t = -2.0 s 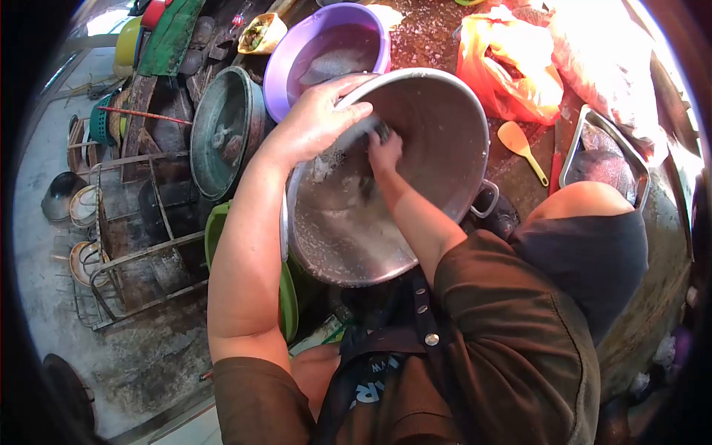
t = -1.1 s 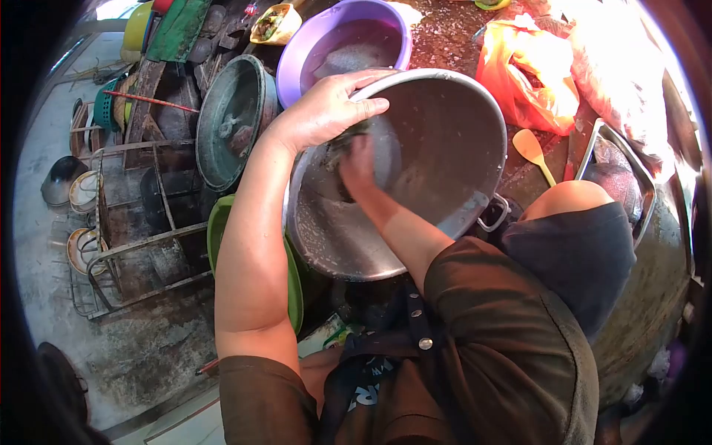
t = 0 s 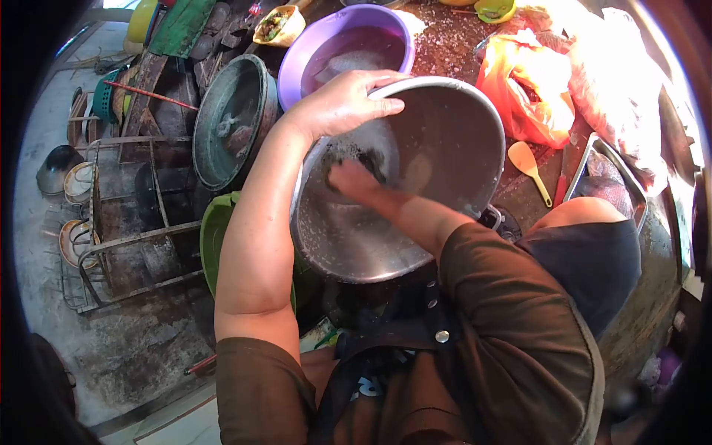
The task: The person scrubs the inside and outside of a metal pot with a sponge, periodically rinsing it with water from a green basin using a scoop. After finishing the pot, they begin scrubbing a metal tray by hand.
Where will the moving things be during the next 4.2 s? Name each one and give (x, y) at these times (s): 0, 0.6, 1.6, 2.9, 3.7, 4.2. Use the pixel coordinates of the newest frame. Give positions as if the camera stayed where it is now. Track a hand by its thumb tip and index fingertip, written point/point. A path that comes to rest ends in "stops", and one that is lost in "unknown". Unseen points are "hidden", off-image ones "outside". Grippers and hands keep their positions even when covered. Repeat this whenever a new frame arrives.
large metal pot with handles: (397, 179) (394, 178) (403, 173) (406, 184) stops
dark scouring sponge: (354, 167) (355, 172) (311, 190) (418, 107) (435, 144) (328, 202)
left hand: (405, 109)/(413, 84) (401, 110)/(409, 85) (406, 108)/(417, 81) (423, 107)/(430, 82) (414, 114)/(418, 86) (418, 110)/(424, 85)
right hand: (340, 180)/(340, 179) (339, 186)/(338, 183) (313, 195)/(312, 186) (412, 110)/(404, 97) (424, 151)/(424, 146) (328, 206)/(324, 197)

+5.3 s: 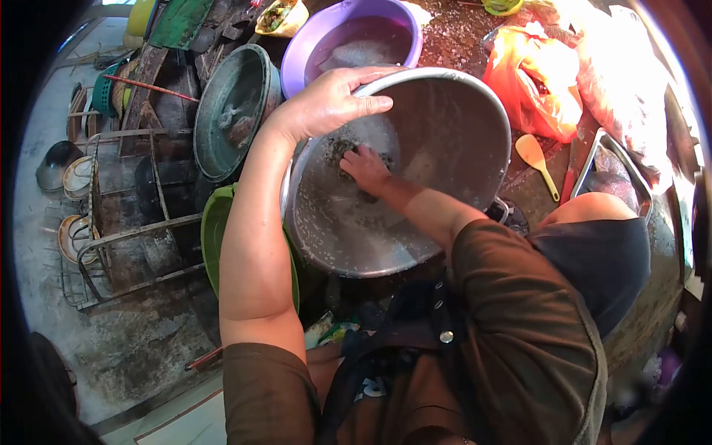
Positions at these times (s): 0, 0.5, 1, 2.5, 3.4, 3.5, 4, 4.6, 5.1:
large metal pot with handles: (397, 172) (401, 169) (402, 166) (421, 164) (407, 184) (407, 186) (411, 198) (410, 165) (422, 180)
dark scouring sponge: (355, 159) (355, 163) (360, 165) (403, 106) (432, 126) (429, 160) (445, 197) (436, 186) (434, 177)
left hand: (395, 106)/(407, 74) (402, 100)/(410, 69) (405, 95)/(413, 66) (421, 95)/(429, 67) (415, 102)/(422, 75) (419, 100)/(426, 72) (426, 106)/(429, 78) (281, 249)/(282, 177) (349, 240)/(326, 205)
right hand: (353, 171)/(344, 163) (355, 182)/(349, 174) (359, 175)/(353, 171) (373, 96)/(387, 90) (428, 128)/(428, 113) (432, 178)/(437, 157) (467, 200)/(462, 193) (446, 209)/(437, 185) (344, 230)/(342, 209)

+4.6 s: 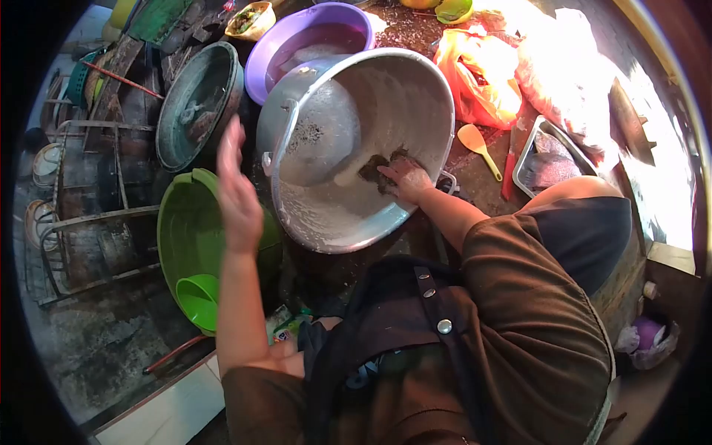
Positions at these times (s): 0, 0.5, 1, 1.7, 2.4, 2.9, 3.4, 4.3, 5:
large metal pot with handles: (358, 150) (368, 147) (364, 161) (363, 162) (366, 154) (380, 159) (356, 158) (363, 165) (368, 170)
dark scouring sponge: (383, 169) (380, 160) (378, 150) (395, 185) (366, 172) (327, 181) (276, 193) (289, 106) (333, 77)
left hand: (245, 173)/(250, 124) (303, 185)/(287, 141) (325, 96)/(339, 46) (323, 91)/(321, 71) (326, 89)/(325, 70) (320, 90)/(319, 77) (271, 111)/(272, 103) (263, 111)/(272, 106) (277, 113)/(281, 104)
right hand: (392, 190)/(384, 168) (297, 205)/(295, 188) (396, 157)/(381, 156) (418, 184)/(409, 179) (372, 205)/(369, 184) (293, 121)/(299, 114) (273, 205)/(268, 193) (320, 79)/(288, 80) (364, 56)/(354, 60)

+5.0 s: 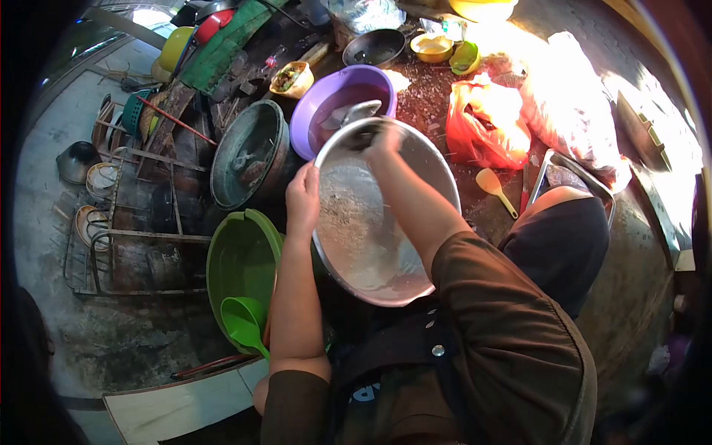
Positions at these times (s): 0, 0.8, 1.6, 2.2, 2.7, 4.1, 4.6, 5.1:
large metal pot with handles: (385, 211) (383, 218) (381, 210) (385, 211) (377, 207) (368, 210) (375, 212) (367, 219)
dark scouring sponge: (362, 137) (373, 138) (417, 168) (403, 152) (395, 257) (424, 193) (342, 266) (417, 199)
left hand: (316, 168)/(318, 161) (339, 172)/(334, 159) (341, 158)/(342, 142) (339, 161)/(338, 145) (339, 158)/(340, 143) (316, 172)/(316, 153) (323, 166)/(322, 151) (290, 225)/(287, 221)
right hand: (385, 117)/(377, 121) (396, 117)/(379, 115) (434, 187)/(431, 183) (420, 161)/(412, 159) (414, 271)/(400, 264) (437, 220)/(429, 211) (332, 265)/(328, 255) (413, 213)/(411, 205)

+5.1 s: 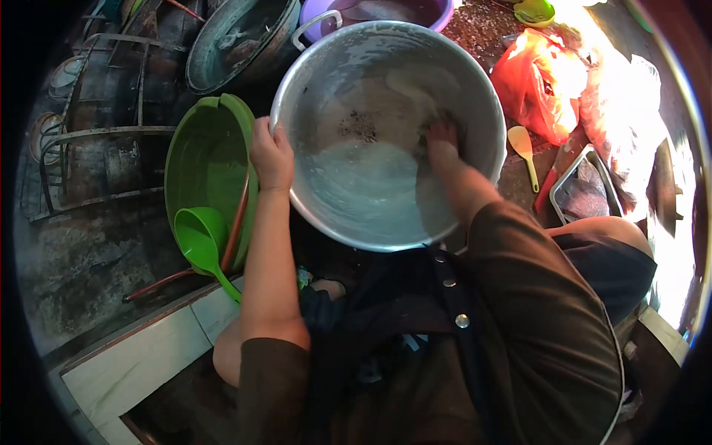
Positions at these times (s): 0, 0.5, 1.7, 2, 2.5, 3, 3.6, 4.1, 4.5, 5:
large metal pot with handles: (387, 136) (376, 130) (370, 121) stops
dark scouring sponge: (437, 127) (299, 120) (391, 167) (370, 106) (318, 110) (318, 134) (343, 123) (363, 178) (347, 188) (381, 187)
left hand: (278, 122)/(275, 116) (273, 122)/(272, 118) (292, 111)/(284, 96) (292, 110)/(284, 95) (288, 102)/(285, 93) (285, 96)/(290, 92) stops
right hand: (428, 140)/(428, 131) (294, 130)/(306, 121) (398, 194)/(384, 181) (381, 118)/(377, 109) (313, 96)/(310, 100) (308, 124)/(320, 116) (345, 133)/(347, 132) (342, 171)/(350, 175) (343, 185)/(352, 180) (379, 196)/(375, 189)

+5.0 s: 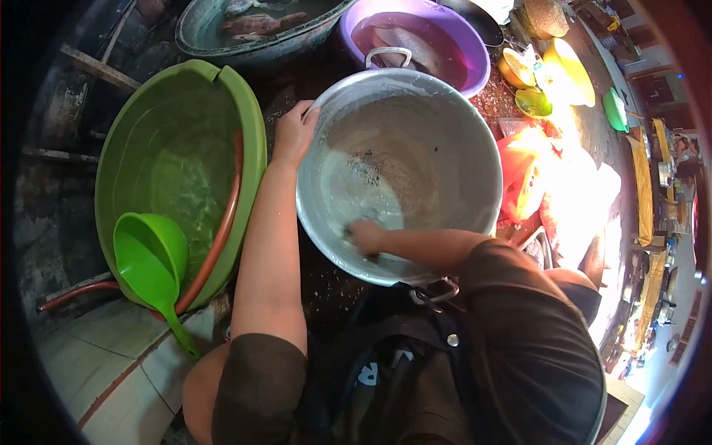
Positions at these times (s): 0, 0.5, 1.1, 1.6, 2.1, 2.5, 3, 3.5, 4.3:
dark scouring sponge: (357, 234) (436, 195) (429, 99) (376, 251) (470, 197) (445, 235) (446, 241) (485, 148) (326, 118)
left hand: (319, 109)/(316, 103) (322, 117)/(317, 100) (323, 100)/(321, 99) (323, 100)/(321, 98) (328, 111)/(323, 98) (315, 123)/(311, 107) (306, 134)/(302, 115) (304, 139)/(297, 119) (297, 119)/(299, 125)
right hand: (355, 243)/(349, 233) (424, 212)/(427, 199) (438, 97)/(445, 97) (387, 259)/(381, 246) (476, 222)/(473, 212) (467, 251)/(462, 233) (451, 255)/(452, 238) (489, 157)/(503, 138) (318, 140)/(304, 118)

